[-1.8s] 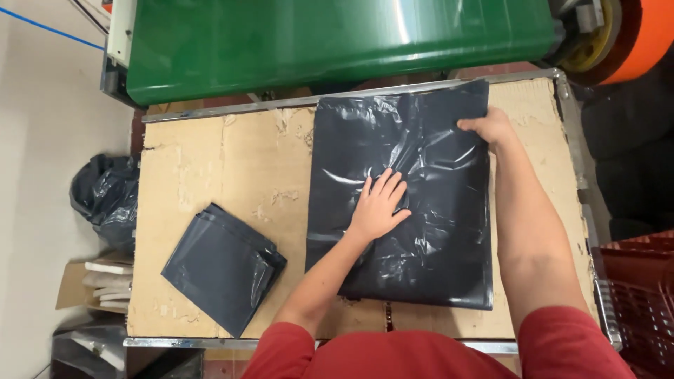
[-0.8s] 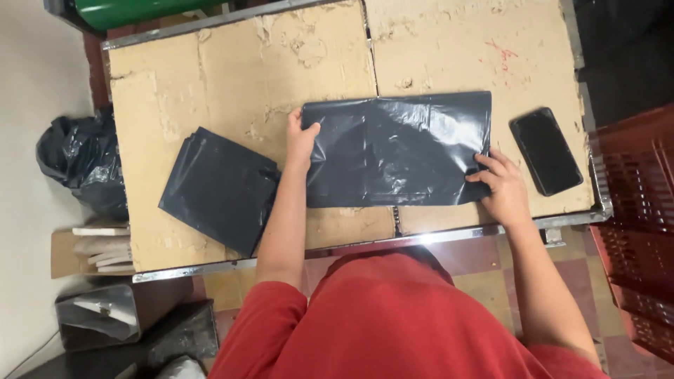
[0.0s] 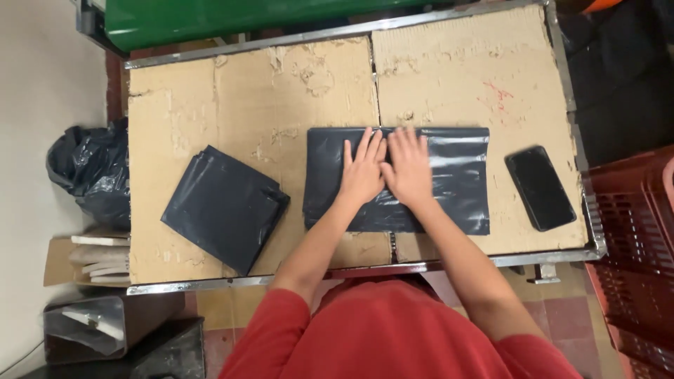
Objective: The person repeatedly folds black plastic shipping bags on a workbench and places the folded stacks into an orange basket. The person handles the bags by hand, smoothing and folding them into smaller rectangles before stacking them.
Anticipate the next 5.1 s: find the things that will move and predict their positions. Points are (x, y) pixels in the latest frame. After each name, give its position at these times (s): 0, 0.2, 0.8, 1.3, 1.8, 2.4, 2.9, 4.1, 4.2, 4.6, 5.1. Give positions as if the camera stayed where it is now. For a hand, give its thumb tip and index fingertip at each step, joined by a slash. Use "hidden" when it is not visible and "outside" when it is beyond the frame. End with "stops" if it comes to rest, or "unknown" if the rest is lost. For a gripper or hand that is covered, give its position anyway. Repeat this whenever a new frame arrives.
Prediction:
black plastic bag: (397, 180) (397, 177) (417, 199) (439, 189) (445, 197) (220, 204) (211, 207) (450, 226) (606, 226) outside outside
left hand: (387, 171)/(381, 141) (373, 187)/(357, 150) (406, 229)/(401, 234) (389, 173)/(378, 181) (409, 182)/(396, 184) (163, 186)/(151, 190) (179, 186)/(154, 171) (406, 220)/(371, 157) (452, 236)/(439, 178) (456, 220)/(455, 200) (302, 138)/(303, 137)
right hand: (385, 162)/(398, 133) (408, 154)/(430, 123) (404, 267)/(403, 258) (464, 224)/(460, 229) (465, 222)/(466, 218) (260, 221)/(264, 210) (238, 235)/(242, 210) (491, 245)/(501, 249) (650, 261)/(653, 265) outside outside

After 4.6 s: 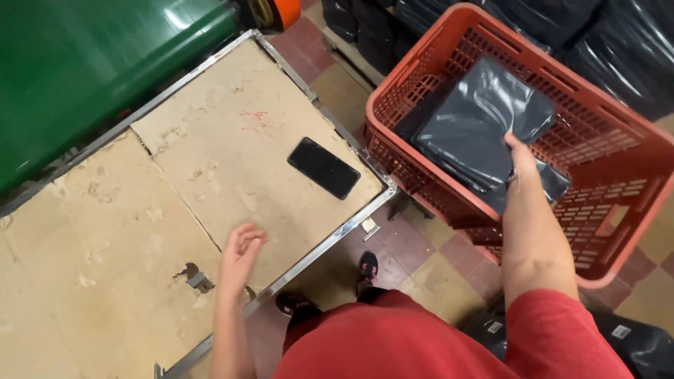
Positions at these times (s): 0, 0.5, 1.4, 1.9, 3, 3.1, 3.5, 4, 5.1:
black plastic bag: (484, 124) (446, 129) stops
black plastic bag: hidden hidden outside outside outside outside (0, 353) (31, 327) outside
black plastic bag: hidden hidden (126, 88) (185, 141) stops
left hand: (258, 241)/(252, 225) (119, 248)/(124, 245) outside outside outside outside (89, 324)/(58, 308) (39, 312)/(58, 291) outside
right hand: (499, 129)/(498, 135) (434, 104)/(454, 92) (170, 180)/(174, 178) outside/(121, 363) (159, 323)/(176, 305) (168, 318)/(185, 297) (84, 230)/(71, 210) (82, 215)/(75, 203) outside

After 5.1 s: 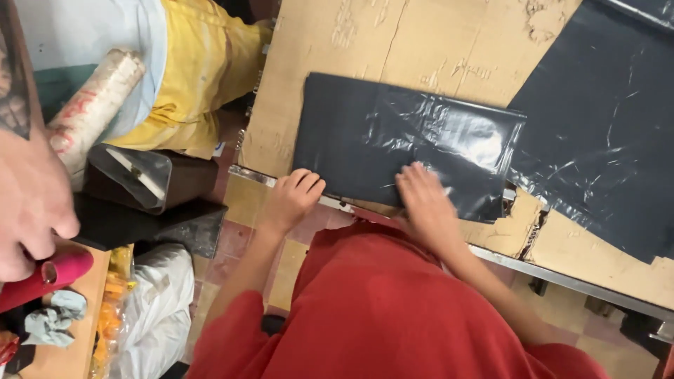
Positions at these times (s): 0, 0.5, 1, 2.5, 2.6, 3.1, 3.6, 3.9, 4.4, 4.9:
black plastic bag: (405, 145) (417, 162) (424, 149) (376, 133) stops
black plastic bag: (606, 126) (606, 126) (606, 126) outside outside outside outside (610, 139) (585, 134) (601, 135)
left hand: (321, 194)/(322, 183) (397, 168)/(395, 179) (374, 130)/(365, 129) (552, 206)/(544, 155) (535, 188)/(533, 152) (562, 334)/(557, 326) (650, 241)/outside (548, 41)/(546, 61) (544, 75)/(510, 68) (580, 93)/(573, 68)
right hand: (401, 221)/(402, 175) (398, 227)/(391, 219) (479, 200)/(471, 198) outside outside outside outside outside outside outside

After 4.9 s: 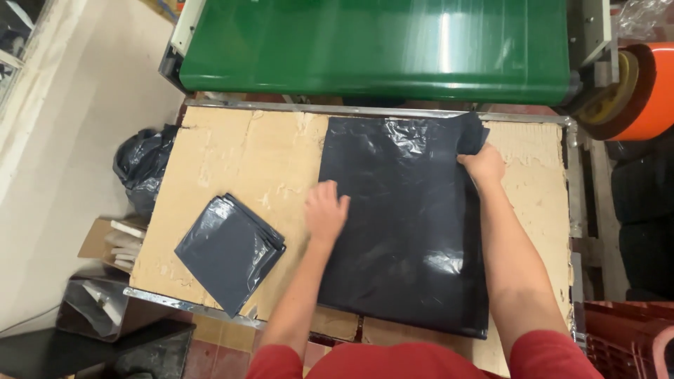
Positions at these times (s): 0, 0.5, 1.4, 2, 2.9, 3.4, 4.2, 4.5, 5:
black plastic bag: (405, 221) (397, 256) (382, 267) (420, 302) (278, 274) (223, 247) (254, 324) outside outside
left hand: (348, 198)/(335, 183) (311, 183)/(357, 196) (333, 312)/(330, 307) (395, 240)/(390, 259) (190, 288)/(191, 278) (190, 226)/(181, 227) (242, 323)/(248, 316) (475, 373)/(459, 300) outside
right hand: (458, 159)/(478, 149) (455, 252)/(457, 246) (346, 326)/(348, 287) (428, 352)/(422, 348) (323, 288)/(328, 268) (242, 273)/(249, 268) (296, 352)/(307, 322) outside outside

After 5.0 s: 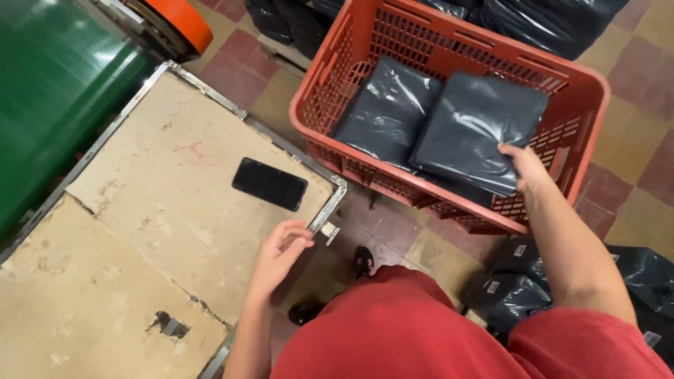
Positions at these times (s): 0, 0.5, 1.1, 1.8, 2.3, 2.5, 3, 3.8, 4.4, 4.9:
black plastic bag: (479, 132) (468, 155) (479, 148) hidden hidden hidden hidden hidden hidden hidden
left hand: (303, 241)/(302, 223) (298, 241)/(300, 232) (273, 265)/(272, 257) (170, 376)/(163, 362) outside outside outside outside outside outside
right hand: (492, 146)/(498, 139) (479, 166)/(490, 167) (457, 165)/(457, 144) (188, 296)/(176, 281) (166, 306)/(163, 275) (167, 307)/(165, 276) (162, 316)/(163, 281) (166, 312)/(159, 285) (163, 320)/(158, 290) (151, 330)/(152, 295)

